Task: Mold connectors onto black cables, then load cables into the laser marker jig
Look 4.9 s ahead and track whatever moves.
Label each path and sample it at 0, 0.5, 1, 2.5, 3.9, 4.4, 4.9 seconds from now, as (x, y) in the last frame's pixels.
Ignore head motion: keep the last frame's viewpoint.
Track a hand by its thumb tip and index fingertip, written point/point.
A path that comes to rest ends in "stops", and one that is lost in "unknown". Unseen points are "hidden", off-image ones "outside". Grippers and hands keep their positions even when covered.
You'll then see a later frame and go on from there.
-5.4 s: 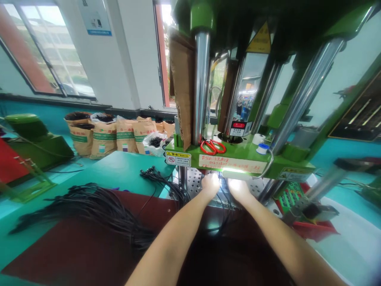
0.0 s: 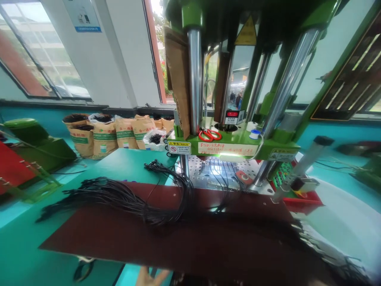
bunch of black cables with connectors: hidden hidden hidden hidden (280, 227) (303, 234) (292, 239)
left hand: (165, 261)/(157, 249) (165, 259)/(159, 249) (163, 260)/(158, 250) outside (269, 233)/(259, 233) (305, 229)/(297, 233) (292, 229)/(288, 234)

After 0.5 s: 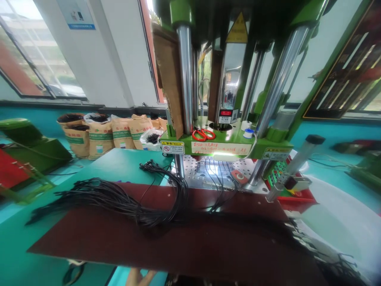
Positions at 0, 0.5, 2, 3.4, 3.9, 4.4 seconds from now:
bunch of black cables with connectors: hidden hidden hidden (272, 226) (293, 232) (283, 237)
left hand: (158, 260)/(153, 249) (157, 261)/(152, 250) outside (260, 231)/(251, 232) (296, 227)/(288, 232) (284, 227)/(280, 232)

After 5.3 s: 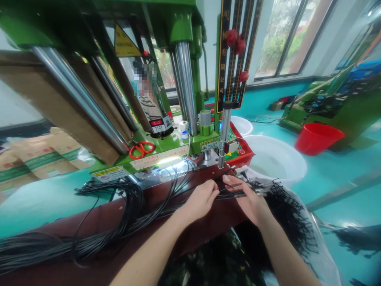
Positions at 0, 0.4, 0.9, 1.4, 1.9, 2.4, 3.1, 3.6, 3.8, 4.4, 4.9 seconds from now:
bunch of black cables with connectors: (220, 195) (226, 227) (225, 227) (224, 225) (201, 209) (201, 212) (213, 224) (212, 224) (208, 222) (208, 229) (205, 226)
metal jig bar: hidden hidden hidden hidden (196, 163) (200, 175) (220, 182) (216, 181) (219, 181) (211, 184) (214, 186)
left hand: (218, 190)/(217, 194) (234, 226)/(237, 223) (237, 215)/(233, 220) (230, 201)/(234, 211) (201, 183)/(206, 191) (203, 186)/(204, 193) (226, 201)/(220, 206) (217, 197)/(218, 203) (216, 193)/(213, 198) (216, 194)/(213, 201) (214, 193)/(210, 199)
right hand: (242, 181)/(230, 177) (223, 203)/(213, 203) (219, 184)/(210, 184) (212, 202)/(200, 190) (199, 167)/(194, 167) (215, 181)/(212, 181) (229, 192)/(223, 187) (225, 196)/(222, 189) (228, 194)/(225, 185) (222, 198)/(219, 190) (223, 196)/(221, 189)

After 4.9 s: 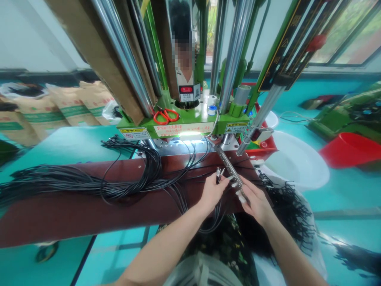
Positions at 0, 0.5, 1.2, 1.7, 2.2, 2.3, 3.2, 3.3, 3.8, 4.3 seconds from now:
bunch of black cables with connectors: (217, 205) (215, 207) (212, 211) (209, 214) (207, 214) (208, 214) (205, 215) (206, 216) (215, 203) (218, 189)
metal jig bar: (232, 172) (232, 173) (228, 177) (226, 179) (224, 181) (223, 181) (221, 184) (221, 184) (233, 182) (236, 174)
left hand: (231, 178)/(225, 183) (217, 169)/(218, 175) (222, 173)/(219, 181) (217, 174)/(211, 181) (217, 174)/(211, 183) (217, 174)/(210, 183) (209, 174)/(200, 188) (210, 175)/(200, 188) (228, 181)/(225, 167) (225, 168)/(219, 164)
right hand: (241, 183)/(238, 176) (241, 184)/(237, 176) (236, 189)/(231, 179) (238, 188)/(232, 180) (235, 191)/(228, 181) (233, 192)/(226, 181) (236, 196)/(227, 184) (235, 196)/(227, 183) (246, 196)/(237, 184) (245, 182)/(237, 175)

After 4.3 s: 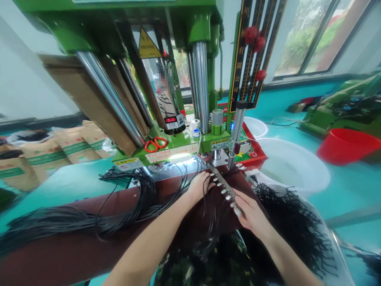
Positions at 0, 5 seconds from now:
bunch of black cables with connectors: (182, 181) (190, 176)
metal jig bar: (226, 188) (208, 182)
left hand: (217, 183)/(210, 180) (189, 155)/(188, 156)
right hand: (234, 195)/(229, 189) (201, 133)/(200, 138)

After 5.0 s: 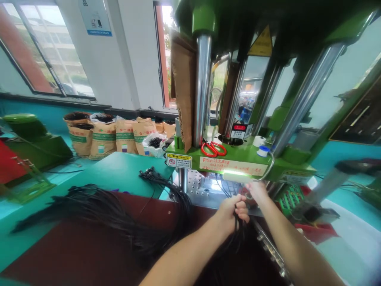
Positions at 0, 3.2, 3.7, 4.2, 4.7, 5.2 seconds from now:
left hand: (241, 194)/(243, 197) (232, 185)/(236, 189) (225, 181)/(227, 184) unknown

